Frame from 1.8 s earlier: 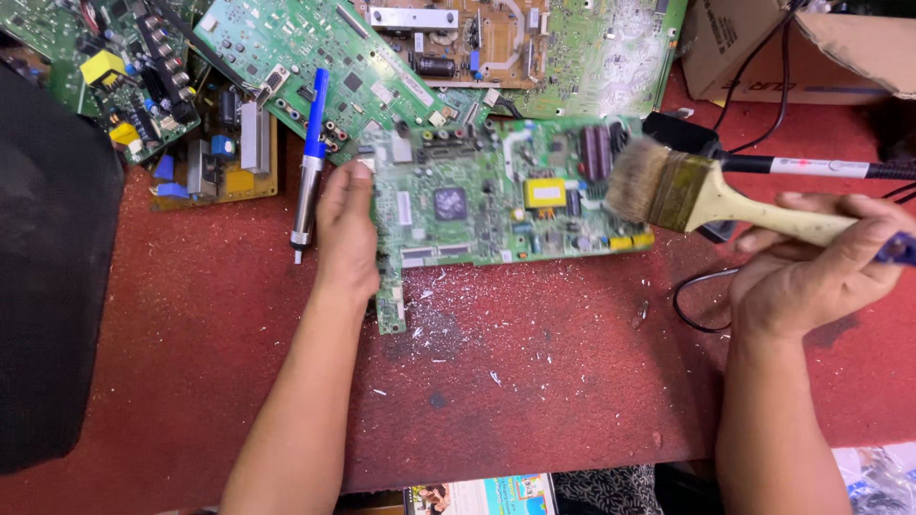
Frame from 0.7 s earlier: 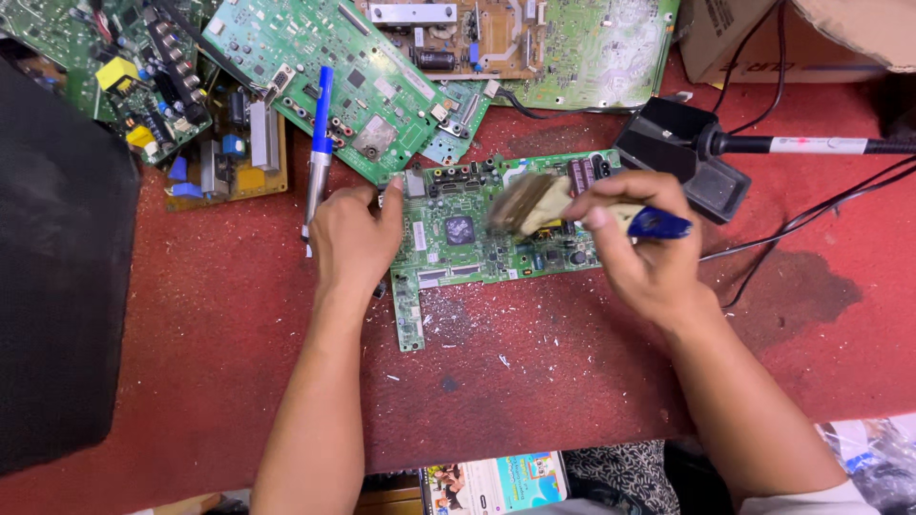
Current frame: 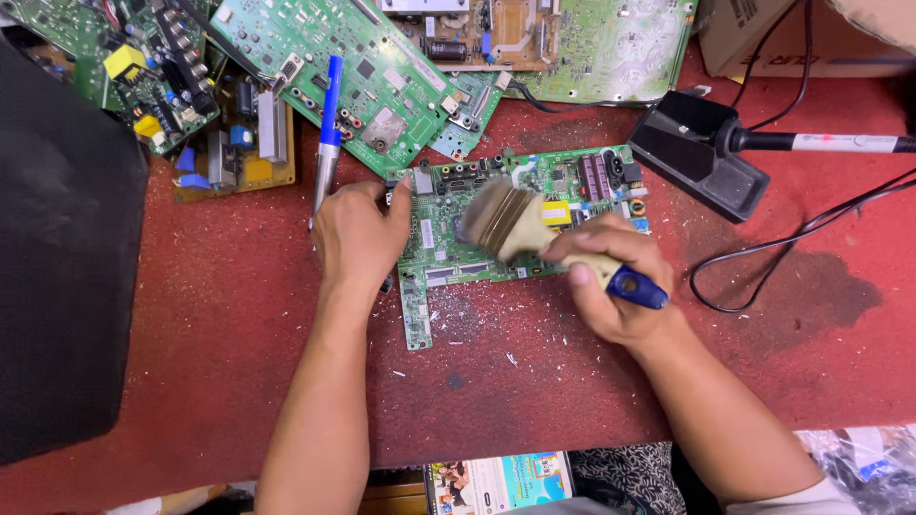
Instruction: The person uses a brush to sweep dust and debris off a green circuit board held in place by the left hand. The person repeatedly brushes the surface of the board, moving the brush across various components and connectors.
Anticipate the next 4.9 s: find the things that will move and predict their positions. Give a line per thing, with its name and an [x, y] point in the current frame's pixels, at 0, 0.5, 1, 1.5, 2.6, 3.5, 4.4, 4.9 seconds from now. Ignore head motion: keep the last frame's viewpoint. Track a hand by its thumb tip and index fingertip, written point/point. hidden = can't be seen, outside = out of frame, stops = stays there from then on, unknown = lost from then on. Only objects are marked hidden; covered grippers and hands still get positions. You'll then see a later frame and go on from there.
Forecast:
paintbrush with cream and blue handle: [551, 246] [591, 205] [592, 233] [652, 194] [680, 183] [685, 187] [654, 199] [628, 207]
left hand: [403, 188]/[386, 204] [401, 187]/[384, 202] [403, 188]/[384, 194] [402, 182]/[385, 213] [462, 229]/[507, 194] [466, 236]/[506, 213] [456, 237]/[503, 207] [393, 193]/[378, 167]
right hand: [568, 262]/[571, 242] [597, 221]/[609, 205] [615, 229]/[621, 214] [692, 192]/[711, 183] [721, 175]/[741, 162] [720, 177]/[740, 164] [684, 189]/[698, 176] [663, 208]/[670, 192]

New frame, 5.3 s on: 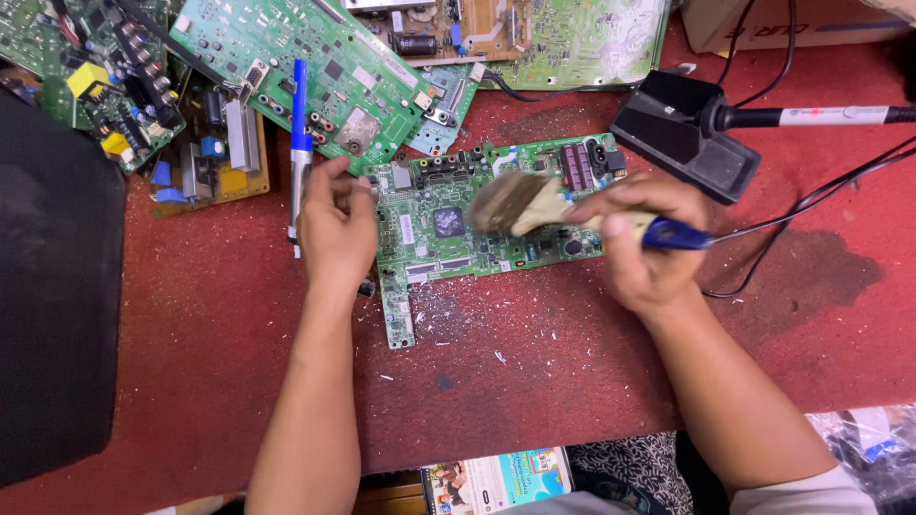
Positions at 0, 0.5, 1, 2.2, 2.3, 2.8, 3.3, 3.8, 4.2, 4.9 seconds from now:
paintbrush with cream and blue handle: [575, 215] [564, 204] [610, 181] [628, 174] [646, 167] [669, 170] [681, 152] [682, 211] [675, 212] [671, 214]
right hand: [607, 216]/[615, 200] [562, 220]/[576, 209] [634, 183]/[641, 167] [651, 183]/[656, 152] [680, 162]/[699, 136] [708, 162]/[724, 133] [699, 164]/[706, 142] [752, 205]/[720, 178] [747, 218]/[677, 186] [733, 239]/[664, 182]

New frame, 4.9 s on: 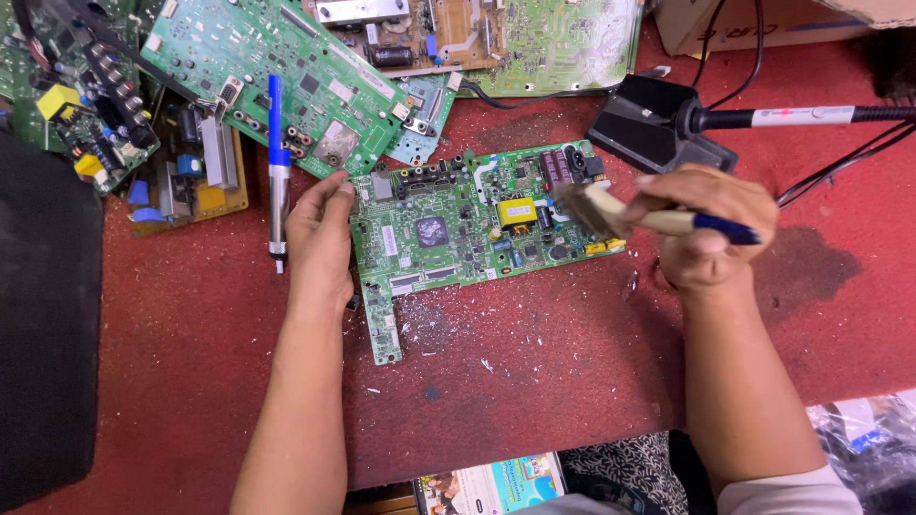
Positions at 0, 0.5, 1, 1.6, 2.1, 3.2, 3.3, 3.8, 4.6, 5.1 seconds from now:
paintbrush with cream and blue handle: [647, 219] [669, 205] [649, 218] [660, 207] [673, 194] [604, 183] [594, 173] [579, 166] [545, 197] [583, 233]
right hand: [706, 243]/[641, 186] [774, 172]/[712, 183] [732, 221]/[663, 206] [782, 195]/[690, 190] [811, 198]/[718, 174] [679, 179]/[644, 169] [674, 179]/[640, 161] [614, 169]/[611, 169] [582, 211]/[569, 204] [651, 228]/[619, 217]

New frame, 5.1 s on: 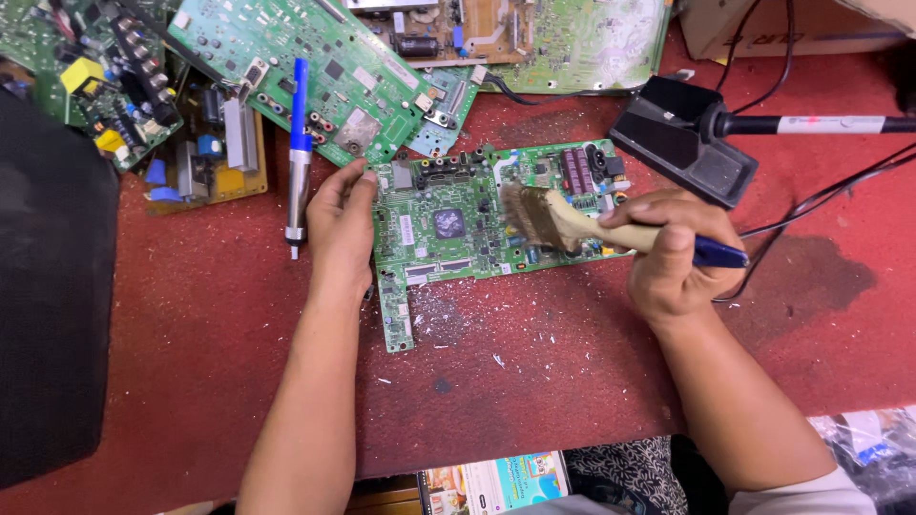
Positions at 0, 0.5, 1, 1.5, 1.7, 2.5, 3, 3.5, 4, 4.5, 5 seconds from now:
paintbrush with cream and blue handle: [608, 232] [637, 236] [649, 246] [591, 271] [568, 258] [477, 323] [492, 298] [479, 326] [488, 304] [530, 246] [523, 266]
left hand: [371, 177]/[365, 160] [369, 178]/[365, 161] [366, 174]/[366, 159] [369, 174]/[367, 159] [363, 174]/[363, 157] [351, 160]/[361, 158] [322, 150]/[361, 158] [316, 149]/[358, 155] [318, 150]/[361, 158] [323, 152]/[360, 158] [328, 152]/[363, 158]
right hand: [680, 229]/[645, 217] [718, 211]/[672, 226] [767, 244]/[700, 241] [697, 276]/[624, 266] [694, 279]/[619, 261] [561, 339]/[526, 325] [575, 338]/[538, 315] [554, 359]/[523, 336] [571, 328]/[533, 311] [606, 271]/[571, 262] [587, 286]/[557, 277]

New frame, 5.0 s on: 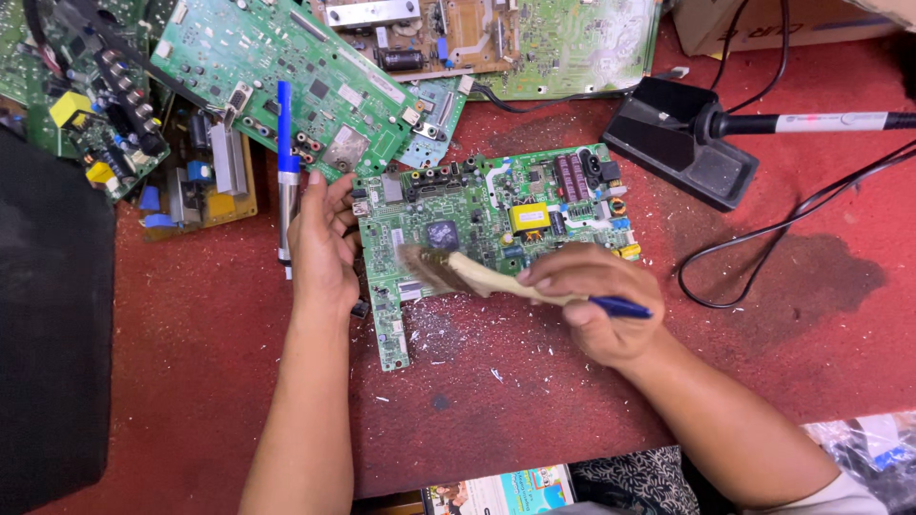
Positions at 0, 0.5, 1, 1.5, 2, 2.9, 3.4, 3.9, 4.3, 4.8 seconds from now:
paintbrush with cream and blue handle: [511, 285] [484, 297] [536, 281] [632, 242] [659, 244] [696, 222] [709, 232] [684, 226] [708, 240] [716, 227]
left hand: [316, 172]/[354, 175] [320, 173]/[356, 176] [319, 171]/[355, 173] [328, 176]/[357, 175] stops
right hand: [576, 305]/[547, 294] [539, 322]/[516, 307] [605, 277]/[569, 277] [722, 210]/[675, 228] [763, 204]/[699, 233] [813, 168]/[734, 201] [828, 169]/[747, 206] [760, 171]/[703, 209] [801, 174]/[732, 215] [796, 169]/[727, 204]

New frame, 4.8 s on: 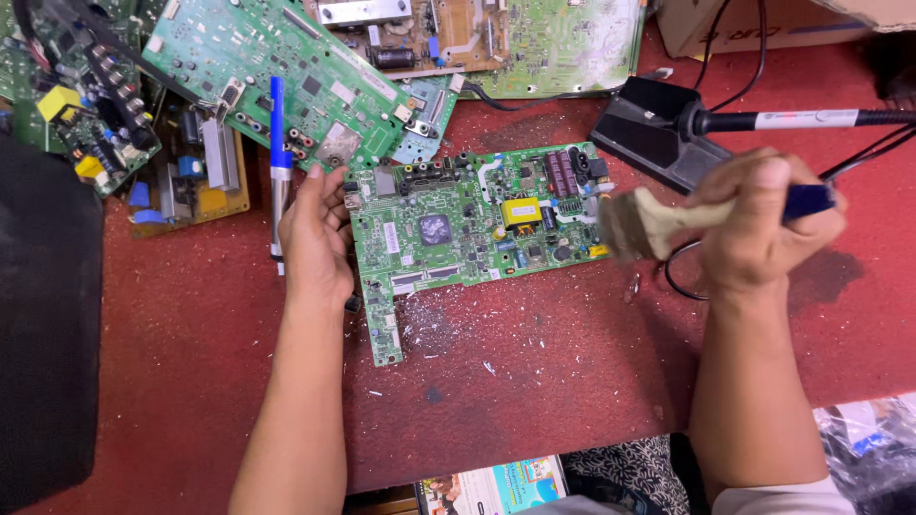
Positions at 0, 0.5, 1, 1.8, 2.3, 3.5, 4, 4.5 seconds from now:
paintbrush with cream and blue handle: [697, 217] [686, 227] [700, 211] [656, 229] [628, 182] [551, 159] [585, 150] [644, 152]
right hand: [770, 160]/[707, 196] [731, 169]/[694, 218] [773, 153]/[714, 196] [745, 221]/[689, 228] [708, 200]/[665, 189] [590, 181]/[574, 172] [638, 141]/[617, 149] [699, 133]/[671, 147]

